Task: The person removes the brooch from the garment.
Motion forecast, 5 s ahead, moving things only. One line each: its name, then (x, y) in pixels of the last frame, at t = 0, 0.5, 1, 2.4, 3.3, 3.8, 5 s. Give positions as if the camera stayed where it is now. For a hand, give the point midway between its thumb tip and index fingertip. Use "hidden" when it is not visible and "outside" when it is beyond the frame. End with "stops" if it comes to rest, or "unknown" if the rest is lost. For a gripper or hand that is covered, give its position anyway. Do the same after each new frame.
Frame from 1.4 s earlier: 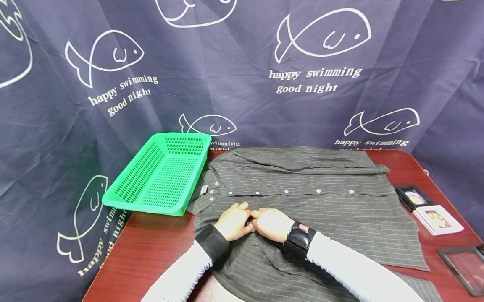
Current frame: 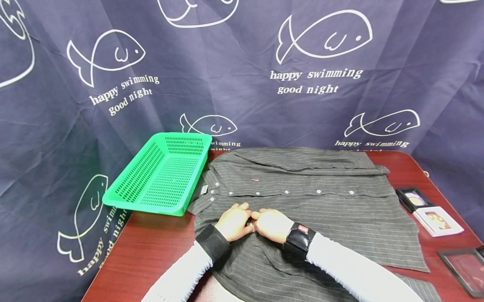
left hand: (256, 227) (256, 226) (257, 226) (258, 225) (258, 220) (256, 216) (254, 218)
right hand: (261, 227) (261, 227) (261, 226) (261, 227) (264, 227) (263, 223) (263, 217)

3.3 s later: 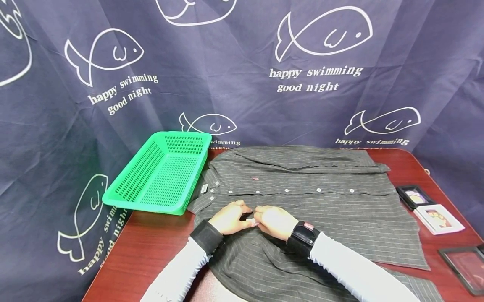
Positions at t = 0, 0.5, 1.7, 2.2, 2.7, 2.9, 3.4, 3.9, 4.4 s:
right hand: (264, 226) (263, 222) (263, 216) stops

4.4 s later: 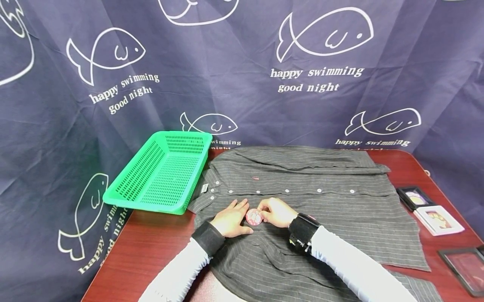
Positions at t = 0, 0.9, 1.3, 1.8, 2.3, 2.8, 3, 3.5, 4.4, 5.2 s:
round red and white brooch: (254, 217) (258, 217) (263, 202) (273, 188) (279, 182) (280, 181) (280, 181) (282, 181) (279, 178) (275, 180)
right hand: (266, 217) (269, 216) (274, 202) (284, 188) (291, 183) (292, 182) (291, 182) (292, 182) (292, 181) (287, 183)

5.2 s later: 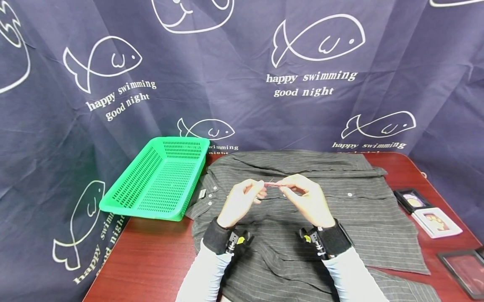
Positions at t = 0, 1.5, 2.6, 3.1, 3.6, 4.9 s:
right hand: (284, 188) (287, 186) (283, 179) (278, 187) (276, 190) (275, 192)

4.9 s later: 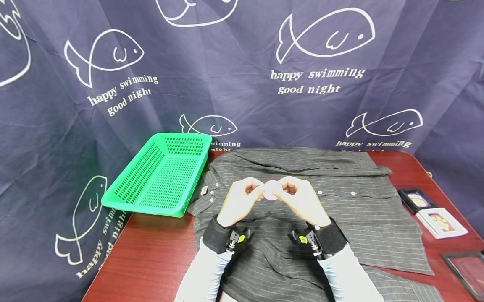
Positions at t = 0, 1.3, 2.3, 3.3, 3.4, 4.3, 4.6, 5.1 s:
round red and white brooch: (272, 190) (273, 189) (272, 187) (270, 188) (270, 188) (271, 190) (273, 189) (282, 187)
right hand: (278, 192) (278, 192) (279, 189) (288, 189) (287, 189) (284, 194) (286, 194) (297, 191)

